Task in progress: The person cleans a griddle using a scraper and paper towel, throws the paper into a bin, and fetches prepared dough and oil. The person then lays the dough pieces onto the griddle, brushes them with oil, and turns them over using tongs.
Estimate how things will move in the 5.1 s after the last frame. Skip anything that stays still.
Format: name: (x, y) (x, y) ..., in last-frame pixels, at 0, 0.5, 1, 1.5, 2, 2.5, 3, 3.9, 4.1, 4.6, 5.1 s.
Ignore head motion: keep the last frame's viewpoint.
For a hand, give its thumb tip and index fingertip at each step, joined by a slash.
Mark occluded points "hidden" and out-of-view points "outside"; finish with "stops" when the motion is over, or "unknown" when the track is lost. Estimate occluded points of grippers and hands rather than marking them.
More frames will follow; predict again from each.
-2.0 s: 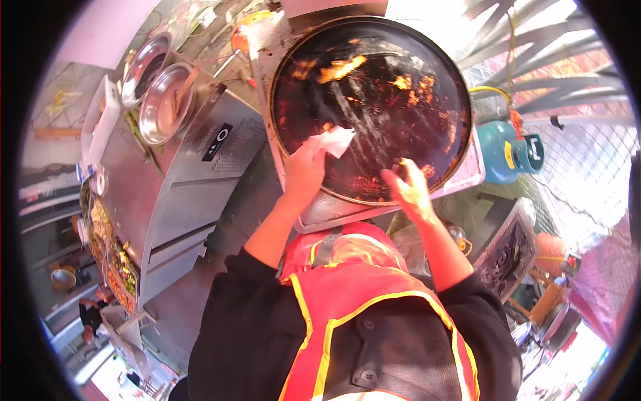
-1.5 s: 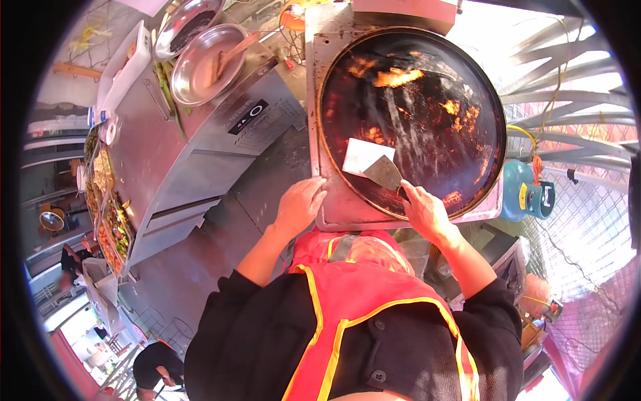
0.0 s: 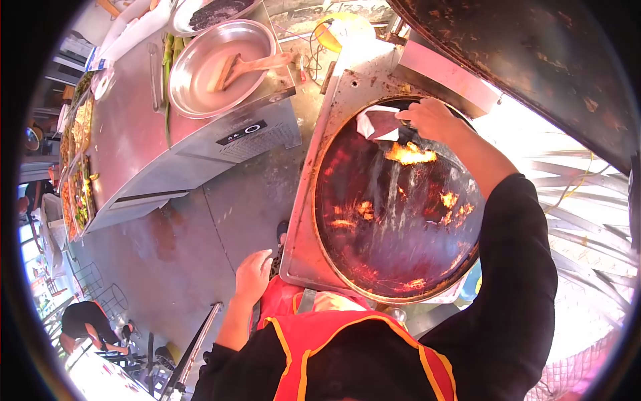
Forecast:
metal scraper with black and yellow handle: (393, 120) (457, 130) (481, 168) (491, 215) (494, 234) (495, 217) (497, 209) (481, 169) (467, 160) (460, 155) (425, 160)
white paper towel: (374, 123) (445, 125) (474, 160) (481, 209) (483, 208) (480, 190) (479, 188) (455, 158) (438, 151) (432, 149) (409, 131)
left hand: (270, 261)/(269, 253) (285, 256)/(285, 248) (286, 259)/(287, 249) (282, 265)/(283, 256) (292, 268)/(294, 259) (314, 264)/(316, 255) (315, 268)/(317, 258) (306, 261)/(308, 251) (331, 243)/(335, 231) (426, 152)/(425, 146) (407, 144)/(412, 130)
right hand: (418, 125)/(402, 118) (470, 144)/(463, 132) (486, 177)/(484, 179) (493, 216)/(492, 223) (500, 246)/(500, 239) (505, 230)/(503, 220) (505, 220)/(504, 209) (494, 176)/(487, 165) (483, 167)/(474, 154) (478, 161)/(468, 150) (434, 174)/(433, 158)

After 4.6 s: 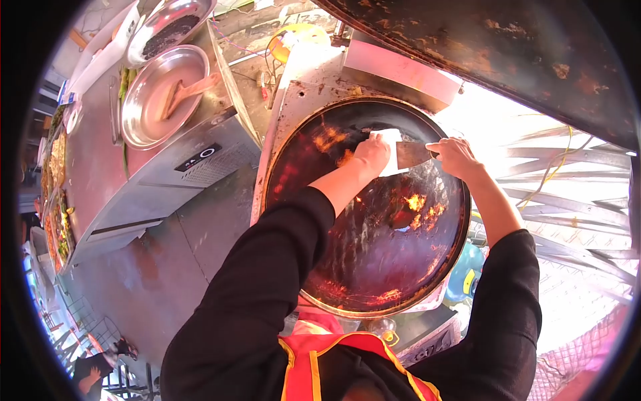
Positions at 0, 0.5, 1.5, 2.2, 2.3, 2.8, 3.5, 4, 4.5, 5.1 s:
metal scraper with black and yellow handle: (421, 153) (379, 164) (345, 207) (428, 171) (441, 193) (429, 267) (459, 225) (426, 300) (453, 289) (450, 280)
white paper towel: (389, 150) (361, 135) (319, 194) (423, 151) (442, 177) (440, 253) (468, 213) (414, 296) (425, 286) (431, 283)
left hand: (381, 155)/(380, 149) (360, 149)/(364, 134) (272, 269)/(277, 256) (261, 278)/(265, 267) (266, 278)/(270, 268) (262, 283)/(268, 273) (273, 289)/(279, 280) (251, 299)/(259, 292) (271, 305)/(278, 296) (278, 301)/(286, 293)
right hand: (442, 156)/(429, 146) (391, 177)/(388, 161) (372, 208)/(358, 200) (434, 186)/(434, 179) (442, 210)/(445, 206) (424, 279)/(427, 280) (458, 237)/(459, 238) (427, 298)/(425, 304) (462, 301)/(461, 296) (462, 285)/(463, 277)

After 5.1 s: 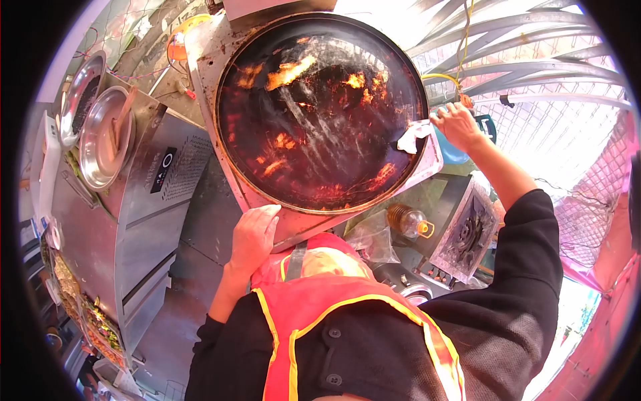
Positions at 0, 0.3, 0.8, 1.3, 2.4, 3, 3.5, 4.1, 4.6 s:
metal scraper with black and yellow handle: (427, 125) (426, 135) (420, 142) (370, 183) (253, 148) (302, 146) (347, 145) (333, 143) (298, 105)
white paper towel: (412, 137) (410, 145) (406, 147) (359, 182) (225, 149) (230, 128) (217, 98) (244, 127) (225, 137)
left hand: (275, 219)/(277, 208) (274, 218)/(276, 206) (264, 225)/(266, 214) (217, 247)/(217, 237) (193, 254)/(190, 246) (234, 145)/(232, 142) (214, 109)/(212, 107) (241, 136)/(243, 132) (227, 146)/(221, 134)
right hand: (441, 123)/(437, 116) (439, 145)/(433, 133) (431, 154)/(431, 154) (378, 194)/(377, 192) (258, 149)/(257, 149) (320, 156)/(310, 142) (361, 158)/(353, 141) (348, 158)/(340, 138) (306, 126)/(307, 108)

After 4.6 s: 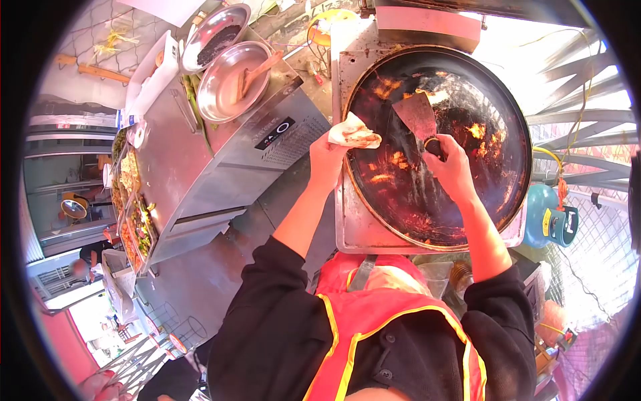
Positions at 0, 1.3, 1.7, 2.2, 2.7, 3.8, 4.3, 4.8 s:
metal scraper with black and yellow handle: (427, 134) (360, 135) (399, 115) (363, 145) (350, 127) (400, 127) (387, 133) (371, 147)
white paper towel: (354, 133) (350, 157) (349, 147) (343, 156) (359, 183) (359, 147) (354, 148) (354, 158)
left hand: (352, 141)/(351, 129) (347, 159)/(351, 156) (322, 156)/(325, 155) (319, 144)/(322, 139) (339, 156)/(350, 146) (357, 170)/(347, 161) (378, 170)/(355, 155) (365, 162)/(352, 156)
right hand: (428, 156)/(433, 140) (357, 154)/(373, 145) (384, 137)/(396, 135) (366, 175)/(370, 160) (357, 149)/(369, 133) (407, 141)/(409, 125) (406, 150)/(398, 128) (385, 162)/(379, 139)

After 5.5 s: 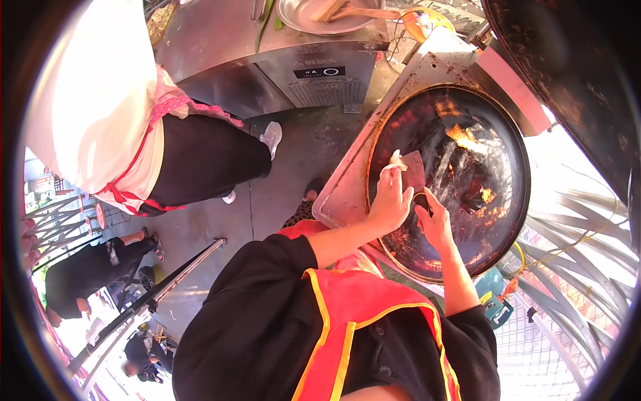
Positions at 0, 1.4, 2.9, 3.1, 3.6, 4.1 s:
metal scraper with black and yellow handle: (418, 188) (442, 324) (470, 314) (471, 312) (476, 307) (445, 243)
white paper towel: (396, 162) (411, 263) (509, 136) (473, 111) (445, 186) (385, 157)
left hand: (408, 190)/(402, 165) (405, 268)/(403, 264) (510, 146)/(508, 143) (474, 115)/(476, 113) (438, 186)/(440, 186) (370, 160)/(389, 147)
right hand: (417, 206)/(423, 186) (429, 331)/(440, 326) (461, 323)/(469, 318) (463, 321)/(471, 314) (465, 317)/(474, 309) (434, 262)/(447, 246)

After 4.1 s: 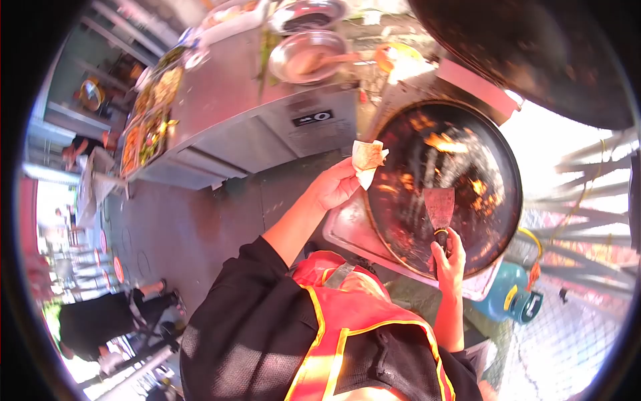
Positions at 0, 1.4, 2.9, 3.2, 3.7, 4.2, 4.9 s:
white paper towel: (368, 160) (162, 282) (139, 337) hidden hidden hidden hidden
left hand: (356, 164)/(370, 154) (162, 284)/(163, 282) (141, 336)/(143, 334) (144, 283)/(148, 282) (110, 216)/(113, 217) (101, 132)/(106, 133) (118, 73)/(122, 73)
right hand: (435, 244)/(444, 228) (176, 119)/(169, 113) (114, 236)/(112, 234) (112, 212)/(109, 209) (100, 152)/(99, 148) (114, 98)/(121, 93) (121, 63)/(123, 57)

